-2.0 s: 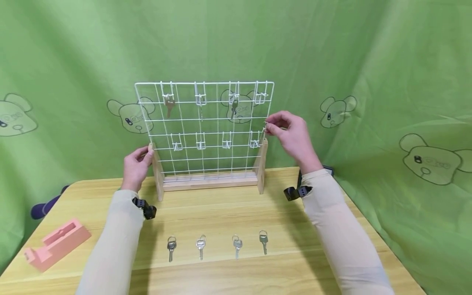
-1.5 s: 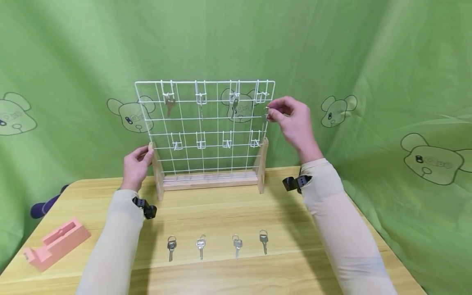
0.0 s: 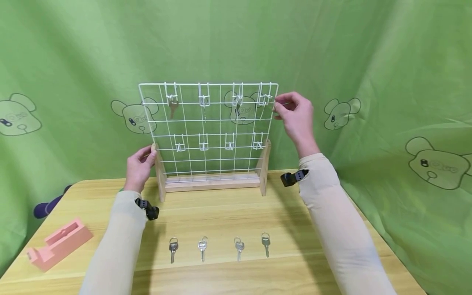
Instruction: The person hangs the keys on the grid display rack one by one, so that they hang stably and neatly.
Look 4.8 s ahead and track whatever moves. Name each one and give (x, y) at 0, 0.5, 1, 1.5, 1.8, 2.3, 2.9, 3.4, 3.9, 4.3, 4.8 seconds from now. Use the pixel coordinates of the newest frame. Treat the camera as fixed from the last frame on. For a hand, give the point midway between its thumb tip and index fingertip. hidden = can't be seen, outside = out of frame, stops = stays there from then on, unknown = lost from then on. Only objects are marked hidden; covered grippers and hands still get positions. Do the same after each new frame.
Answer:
silver key with ring: (173, 248) (173, 248) (173, 248) (173, 248) (173, 248) (173, 248) (173, 248) (172, 249) (174, 250) (174, 248) (175, 233)
right hand: (287, 103) (285, 130) (260, 168) (236, 194) (223, 207) (202, 225) (186, 235) (183, 242) (186, 243) (187, 237) (187, 225)

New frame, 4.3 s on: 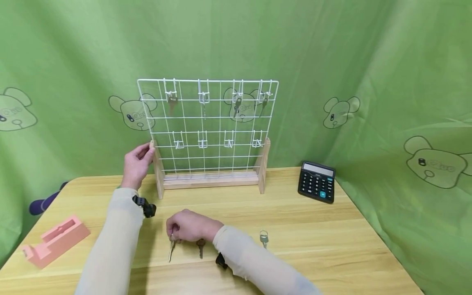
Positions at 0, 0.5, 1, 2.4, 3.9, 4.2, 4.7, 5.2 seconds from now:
silver key with ring: (173, 245) (174, 230) (177, 218) (177, 184) (178, 154) stops
right hand: (185, 235) (185, 222) (187, 210) (190, 176) (192, 149) (192, 149) (194, 156) (199, 173)

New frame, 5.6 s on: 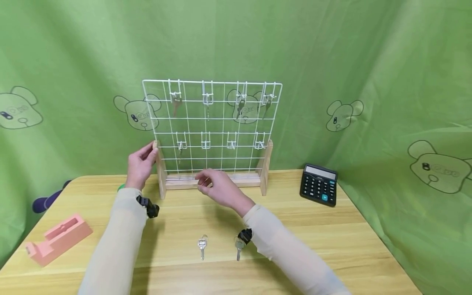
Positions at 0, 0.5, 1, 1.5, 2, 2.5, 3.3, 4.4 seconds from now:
silver key with ring: (202, 247) (202, 247) (202, 247) (202, 247) (202, 246) (202, 246) (203, 247) (203, 227)
right hand: (209, 183) (216, 200) (217, 220) (216, 231) (215, 237) (217, 238) (217, 235) (215, 219)

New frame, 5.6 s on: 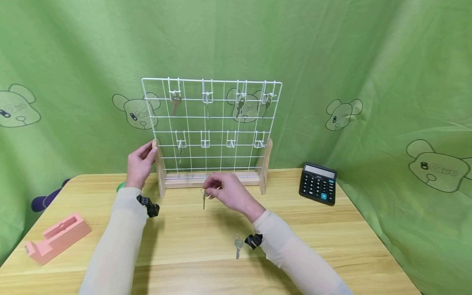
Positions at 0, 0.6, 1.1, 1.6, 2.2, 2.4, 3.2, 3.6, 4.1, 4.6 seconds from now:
silver key with ring: (204, 197) (206, 182) (206, 171) (206, 160) (207, 153) stops
right hand: (217, 190) (219, 174) (220, 163) (218, 153) (219, 148) (220, 148) (231, 172) (242, 192) (253, 216) (251, 231)

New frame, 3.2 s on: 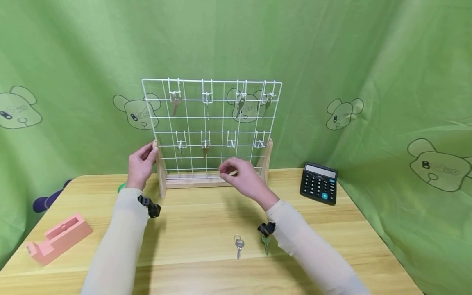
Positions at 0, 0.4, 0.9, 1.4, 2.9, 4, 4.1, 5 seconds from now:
silver key with ring: (239, 246) (239, 246) (239, 246) (239, 246) (237, 246) (238, 219) (238, 217) (237, 205)
right hand: (232, 173) (243, 192) (253, 216) (252, 231) (248, 234) (250, 213) (250, 211) (251, 199)

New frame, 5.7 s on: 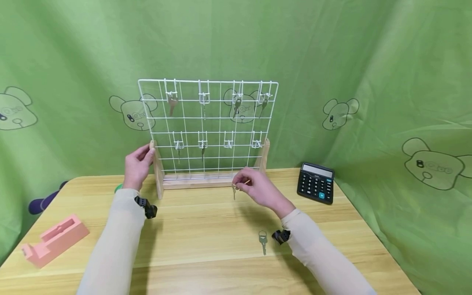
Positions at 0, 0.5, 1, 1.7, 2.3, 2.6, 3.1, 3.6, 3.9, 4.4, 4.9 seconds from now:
silver key with ring: (235, 191) (234, 184) (231, 173) (233, 159) (231, 152) stops
right hand: (246, 184) (246, 177) (244, 166) (244, 151) (244, 148) (248, 152) (257, 182) (268, 213) (272, 225) (271, 232) (272, 231)

